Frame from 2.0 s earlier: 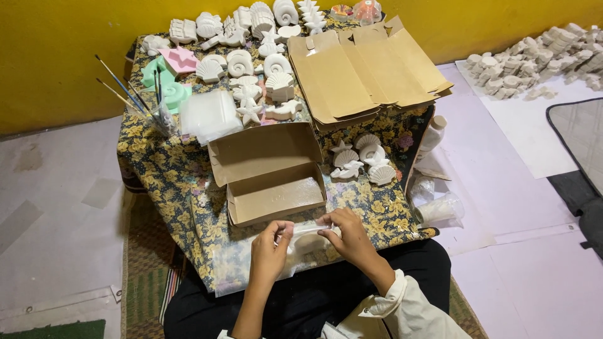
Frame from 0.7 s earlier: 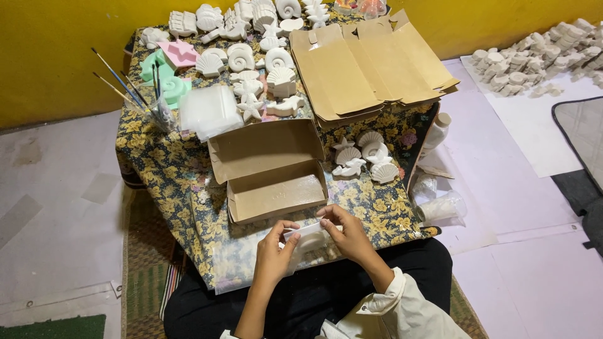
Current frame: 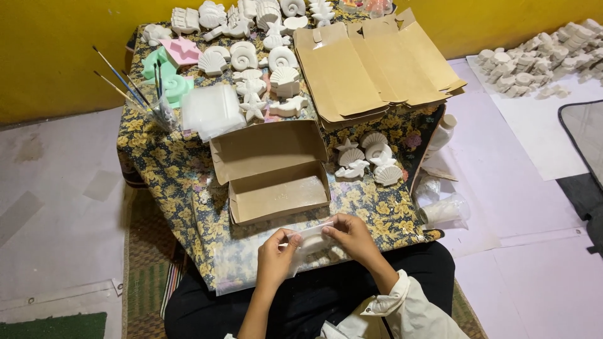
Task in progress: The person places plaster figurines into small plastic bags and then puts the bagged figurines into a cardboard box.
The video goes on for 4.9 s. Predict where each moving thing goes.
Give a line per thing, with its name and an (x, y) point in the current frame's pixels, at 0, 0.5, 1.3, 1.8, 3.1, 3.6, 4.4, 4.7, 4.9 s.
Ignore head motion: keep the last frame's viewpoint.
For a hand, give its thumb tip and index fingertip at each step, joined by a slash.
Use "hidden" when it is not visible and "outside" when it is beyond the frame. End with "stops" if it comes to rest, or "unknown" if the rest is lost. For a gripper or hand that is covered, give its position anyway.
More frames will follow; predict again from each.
bagged spiral shell plaster figurine: (312, 243) (286, 207) (258, 200) (253, 197) (259, 196) (259, 197) (252, 202) stops
left hand: (301, 239)/(299, 238) (268, 192)/(269, 196) (241, 187)/(234, 184) (287, 209)/(267, 199) (275, 211)/(253, 187) (276, 218)/(247, 187) (237, 261)/(216, 245) (226, 262)/(218, 254) (228, 255)/(221, 258)
right hand: (323, 232)/(324, 231) (296, 189)/(299, 193) (269, 183)/(270, 184) (266, 186)/(274, 187) (265, 185)/(274, 181) (272, 191)/(262, 186) (283, 259)/(294, 223) (289, 251)/(297, 227) (288, 251)/(294, 220)

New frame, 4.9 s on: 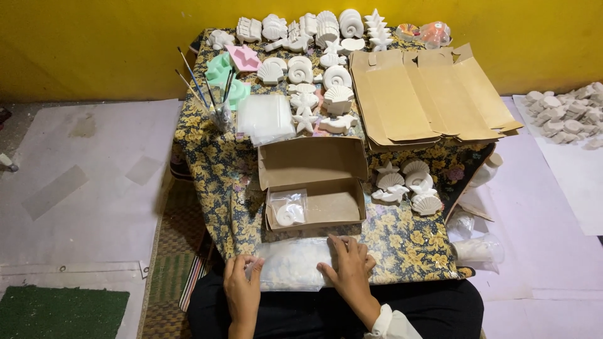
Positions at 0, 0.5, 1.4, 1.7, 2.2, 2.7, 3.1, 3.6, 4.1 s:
small clear plastic bag: (294, 264) (294, 264) (325, 262) (341, 280) (354, 292) (362, 284) (365, 281) stops
left hand: (262, 261)/(255, 263) (264, 261)/(251, 253) (331, 257)/(319, 229) (347, 261)/(343, 264) (355, 272)/(351, 275) (361, 270)/(357, 263) (368, 274)/(365, 260) stops
right hand: (319, 266)/(329, 236) (325, 251)/(331, 248) (344, 250)/(336, 246) (346, 263)/(353, 245) (366, 262)/(369, 257) (374, 275)/(372, 261) (385, 263)/(393, 266) (433, 208)/(453, 187) (436, 204)/(440, 203)

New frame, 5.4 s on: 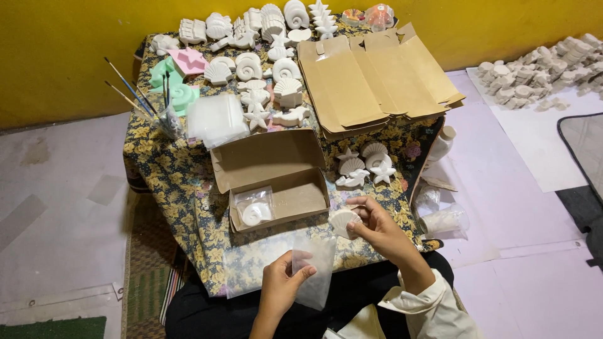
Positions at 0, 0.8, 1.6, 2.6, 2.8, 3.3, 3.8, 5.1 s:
scallop shell plaster figurine: (345, 223) (316, 243) (313, 253) (308, 257) (309, 259) (304, 254) (309, 258) (312, 259)
left hand: (317, 271)/(310, 260) (319, 276)/(312, 263) (317, 270)/(312, 264) (305, 258)/(305, 250) (301, 257)/(305, 248) (292, 252)/(294, 245) (293, 244)/(302, 243) (306, 242)/(310, 242)
right hand: (349, 226)/(344, 203) (321, 241)/(311, 232) (315, 246)/(309, 245) (320, 248)/(307, 253) (319, 244)/(304, 246) (316, 258)/(304, 257) (320, 258)/(310, 256) (319, 264)/(315, 264)

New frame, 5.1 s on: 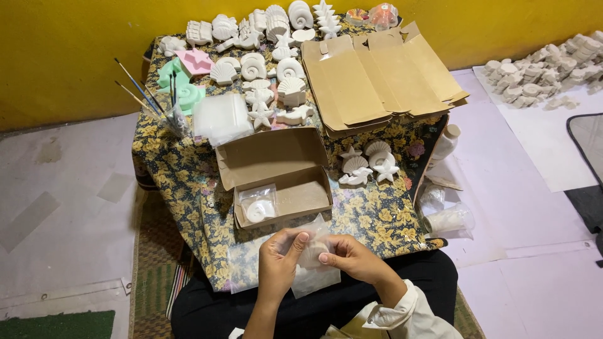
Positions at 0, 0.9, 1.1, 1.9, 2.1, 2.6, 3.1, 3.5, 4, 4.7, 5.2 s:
small clear plastic bag: (313, 258) (314, 252) (314, 250) (317, 249) (314, 245) (314, 245) (306, 240) (297, 235) (292, 239) (286, 245) (287, 248)
scallop shell plaster figurine: (313, 254) (316, 251) (315, 250) (317, 257) (314, 257) (314, 257) (308, 253) (304, 249) (303, 255) stops
left hand: (307, 237)/(311, 237) (311, 258)/(304, 234) (320, 266)/(321, 250) (316, 263)/(316, 257) (314, 261)/(313, 254) (311, 259)/(313, 249) (307, 256)/(309, 242) (297, 250)/(299, 235) (292, 244)/(297, 243) (286, 242)/(288, 240) (283, 242)/(285, 238)
right hand: (320, 259)/(317, 259) (322, 253)/(319, 247) (321, 246)/(312, 234) (331, 235)/(325, 235) (323, 241)/(324, 244) (325, 241)/(328, 238) (322, 238)/(323, 245) (322, 243)/(310, 238) (322, 246)/(308, 246) (314, 271)/(307, 240) (316, 259)/(307, 239)

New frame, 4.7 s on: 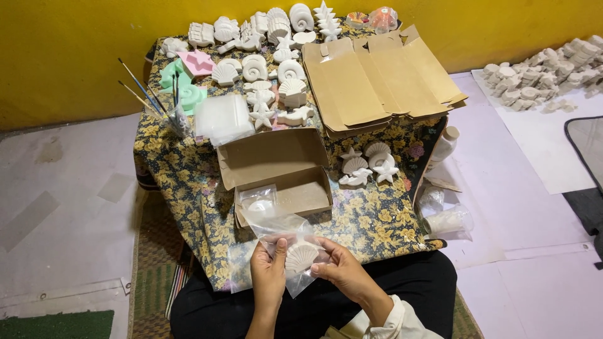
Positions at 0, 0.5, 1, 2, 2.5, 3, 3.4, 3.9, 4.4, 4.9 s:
small clear plastic bag: (285, 245) (287, 247) (284, 242) (302, 239) (306, 239) (309, 247) (308, 246) (308, 250) stops
scallop shell plaster figurine: (301, 256) (301, 257) (301, 256) (305, 257) (308, 260) stops
left hand: (285, 241)/(288, 239) (283, 242)/(284, 238) (286, 243)/(287, 238) (301, 249)/(304, 245) (299, 244)/(305, 239) (298, 241)/(303, 233) (295, 241)/(290, 240) (291, 245)/(282, 246) (293, 249)/(291, 239) (292, 245)/(287, 241)
right hand: (314, 271)/(307, 240) (316, 258)/(306, 239) (319, 251)/(308, 239) (317, 253)/(316, 252) (323, 246)/(322, 245) (326, 236)/(325, 233) (331, 234)/(339, 225) (332, 243)/(328, 231) (330, 241)/(326, 234) (330, 238)/(329, 235)

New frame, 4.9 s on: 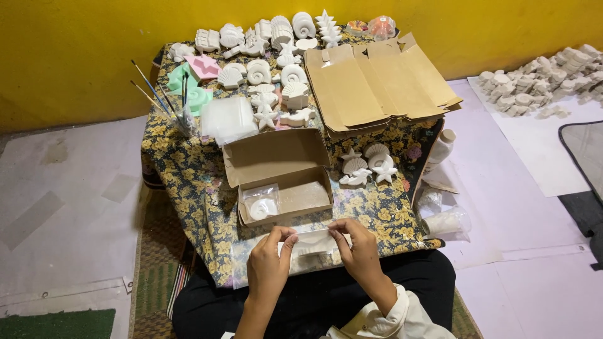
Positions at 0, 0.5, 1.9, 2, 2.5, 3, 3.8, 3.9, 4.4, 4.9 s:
right hand: (332, 232)/(331, 229) (336, 232)/(323, 227) (329, 230)/(327, 221) (332, 233)/(328, 222) (325, 233)/(322, 221) (333, 233)/(324, 226) (326, 237)/(323, 233) (325, 236)/(324, 233) (328, 233)/(323, 225) (318, 242)/(319, 230)

